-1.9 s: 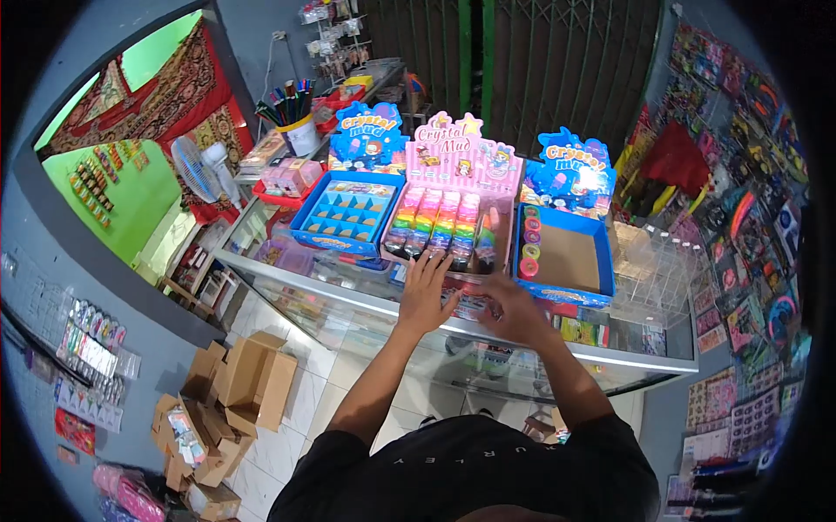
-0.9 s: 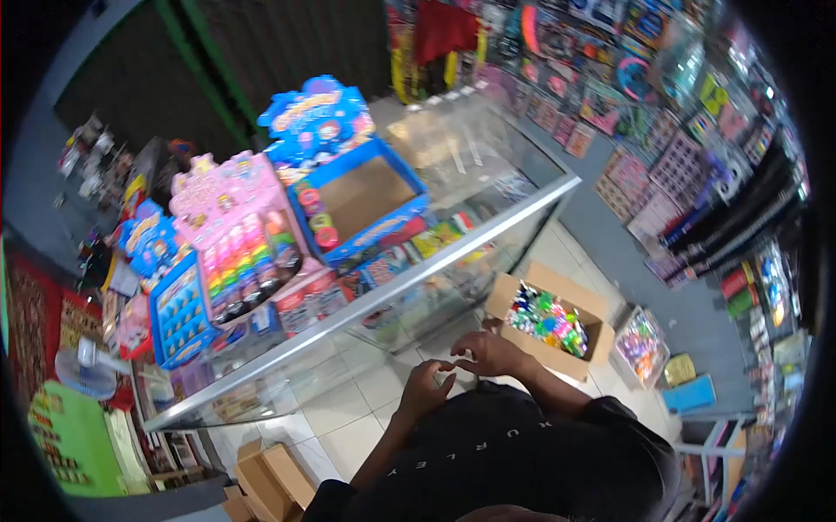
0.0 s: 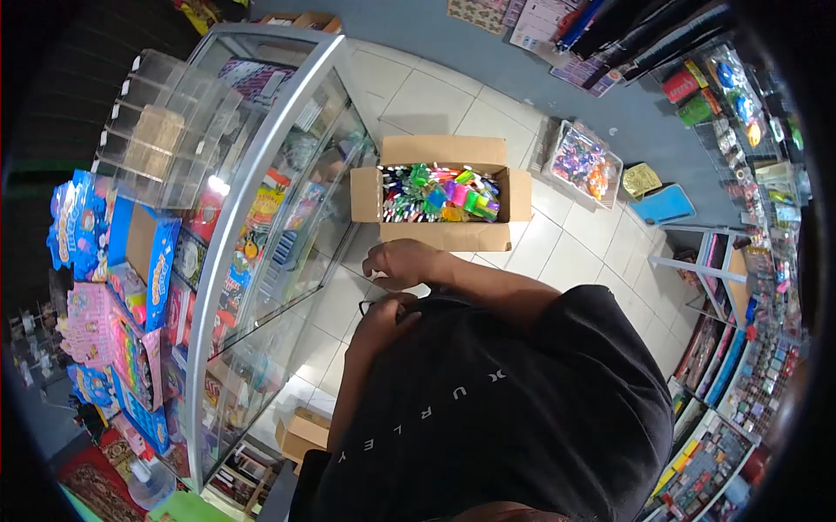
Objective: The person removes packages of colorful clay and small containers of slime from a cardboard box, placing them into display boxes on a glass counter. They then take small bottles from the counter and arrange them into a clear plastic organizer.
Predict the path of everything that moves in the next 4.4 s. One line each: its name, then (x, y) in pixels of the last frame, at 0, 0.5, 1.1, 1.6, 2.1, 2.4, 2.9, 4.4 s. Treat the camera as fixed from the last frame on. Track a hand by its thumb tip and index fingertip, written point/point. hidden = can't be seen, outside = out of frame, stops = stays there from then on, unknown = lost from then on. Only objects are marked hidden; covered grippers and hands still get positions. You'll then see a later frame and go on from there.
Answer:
pack of colorful round slime tubs: (470, 200) (470, 200) (463, 198) (464, 198) (477, 184) (443, 194) (276, 312) (121, 266)
left hand: (416, 316)/(409, 299) (395, 292)/(386, 277) (404, 315)/(393, 303) (397, 312)/(385, 302) (387, 302)/(379, 288) (368, 297)/(360, 276) (275, 331)/(260, 313) (169, 337)/(137, 335)
right hand: (382, 283)/(374, 273) (469, 229)/(472, 221) (476, 205)/(496, 205) (471, 208)/(484, 206) (487, 202)/(486, 193) (449, 234)/(426, 200) (309, 345)/(275, 295) (108, 288)/(113, 265)

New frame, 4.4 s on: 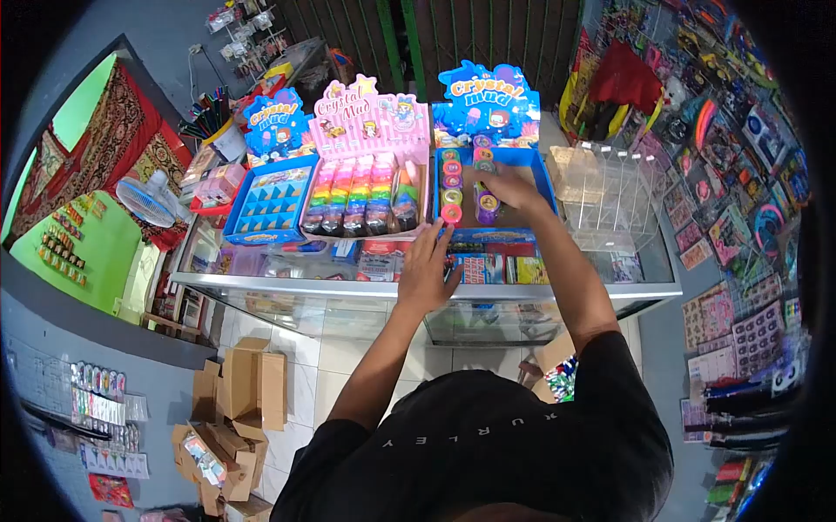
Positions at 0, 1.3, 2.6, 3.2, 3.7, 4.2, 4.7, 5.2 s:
left hand: (459, 266)/(449, 226) (457, 260)/(440, 223) (452, 261)/(443, 224) (450, 268)/(444, 240) (499, 395)/(502, 386) (527, 389)/(529, 380) (547, 428)/(546, 420) (550, 414)/(548, 407)
right hand: (471, 171)/(477, 166) (500, 240)/(506, 227) (498, 240)/(504, 226) (510, 309)/(511, 304) (522, 403)/(524, 398) (572, 391)/(575, 387) (557, 444)/(561, 444) (561, 437)/(561, 436)

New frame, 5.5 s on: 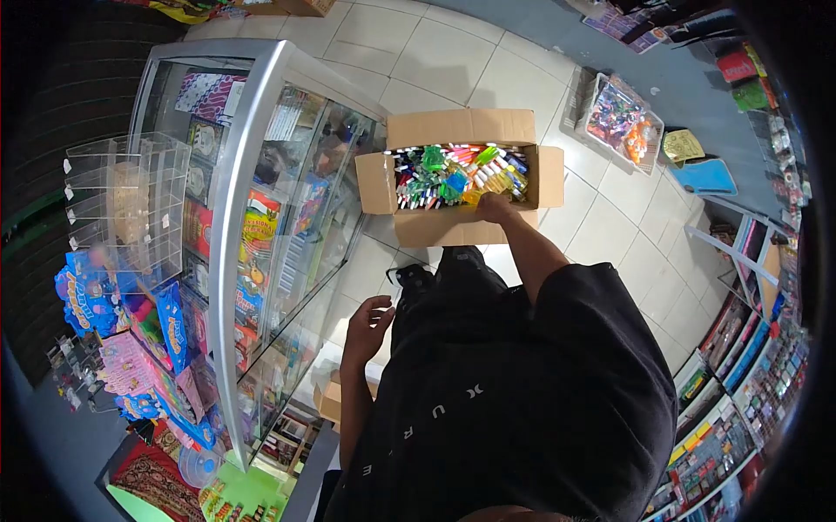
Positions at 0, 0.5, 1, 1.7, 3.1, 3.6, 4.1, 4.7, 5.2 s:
small blue slime container: (456, 183) (454, 179) (456, 185) (451, 191) (427, 218) (290, 322) (212, 392) (204, 404) (168, 393)
left hand: (392, 310)/(389, 300) (377, 309)/(372, 299) (377, 311)/(372, 302) (378, 319)/(372, 307) (391, 312)/(386, 301) (300, 328)/(308, 321) (226, 390)/(232, 390) (217, 395)/(225, 393) (188, 389)/(183, 384)
right hand: (478, 212)/(481, 209) (446, 179)/(471, 169) (454, 190)/(468, 174) (455, 197)/(462, 188) (434, 220)/(438, 215) (300, 317)/(298, 313) (223, 394)/(217, 386) (217, 411)/(190, 395) (178, 389)/(158, 380)

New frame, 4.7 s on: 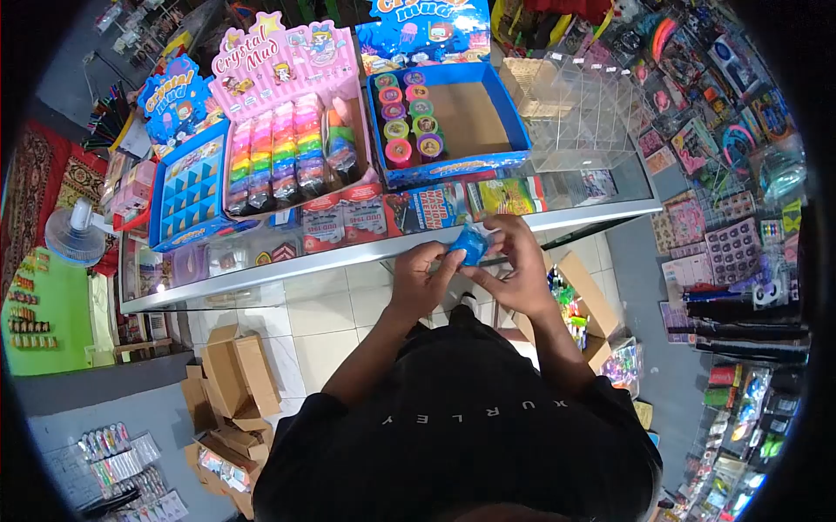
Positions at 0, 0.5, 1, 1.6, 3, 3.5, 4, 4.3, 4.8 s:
small blue slime container: (469, 245) (486, 188) (463, 145) hidden hidden hidden hidden hidden hidden
left hand: (459, 256)/(452, 263) (459, 212)/(453, 200) (447, 201)/(427, 168) (449, 203)/(435, 172) (528, 338)/(524, 323) (537, 347)/(529, 330) (535, 345)/(526, 331) (535, 337)/(528, 324) (532, 342)/(523, 329)
right hand: (469, 268)/(485, 223) (490, 203)/(487, 168) (474, 156)/(464, 137) (489, 163)/(490, 143) (549, 337)/(548, 334) (562, 348)/(563, 340) (553, 335)/(551, 333) (566, 336)/(564, 339) (550, 333)/(550, 330)

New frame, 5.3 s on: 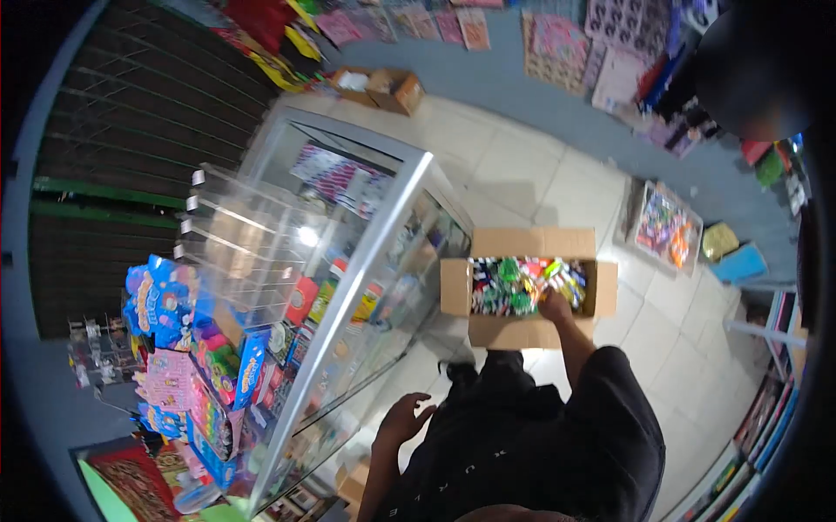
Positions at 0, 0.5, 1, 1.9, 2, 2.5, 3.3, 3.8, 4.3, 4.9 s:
small orange slime container: (482, 327) (435, 340) (409, 400) (330, 428) (314, 429) (279, 446) (281, 425) (242, 386) (239, 374) (235, 361)
small yellow slime container: hidden hidden (399, 408) (313, 429) (295, 437) (274, 453) (265, 436) (242, 420) stops
left hand: (436, 408)/(427, 398) (412, 407)/(406, 386) (407, 402)/(409, 394) (319, 434)/(320, 422) (303, 443)/(299, 428) (278, 456)/(278, 446) (264, 439)/(268, 427) (240, 420)/(245, 411) (245, 422)/(248, 414) (247, 421)/(247, 412)
right hand: (540, 298)/(545, 291) (428, 346)/(429, 328) (399, 412)/(405, 394) (331, 445)/(326, 423) (313, 446)/(309, 425) (279, 458)/(271, 445) (274, 436)/(270, 422) (242, 394)/(230, 384) (241, 331)/(234, 324) (233, 345)/(218, 338)

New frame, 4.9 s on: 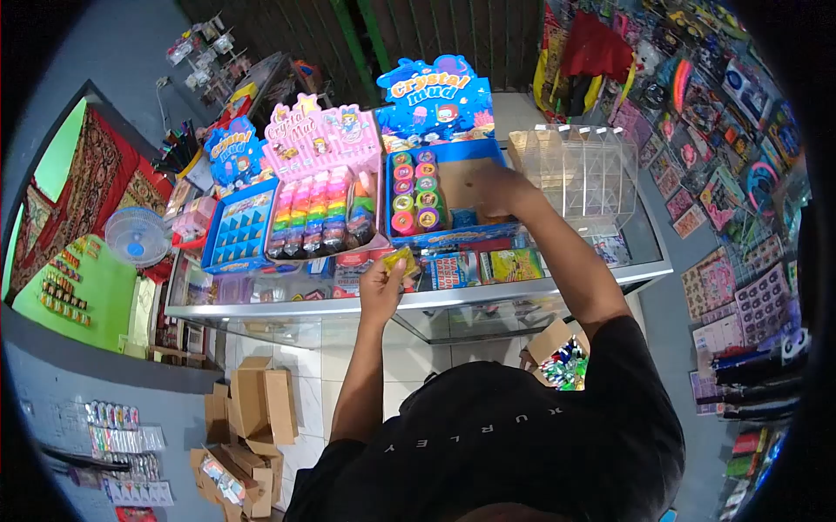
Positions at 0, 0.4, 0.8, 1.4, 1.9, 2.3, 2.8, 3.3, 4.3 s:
small yellow slime container: (400, 261) (414, 273) (419, 274) (458, 178) (457, 195) stops
left hand: (403, 262)/(408, 256) (420, 280)/(414, 255) (429, 285)/(425, 276) (422, 276)/(419, 280) (423, 277)/(418, 282) (423, 277)/(418, 283) (430, 281)/(421, 284) (437, 297)/(429, 298) (464, 323)/(462, 317)
right hand: (483, 208)/(473, 188) (417, 274)/(417, 271) (422, 265)/(422, 261) (460, 168)/(457, 166) (465, 195)/(456, 187) (463, 188)/(453, 178) (485, 289)/(486, 288) (483, 290)/(483, 291) (528, 399)/(533, 398)

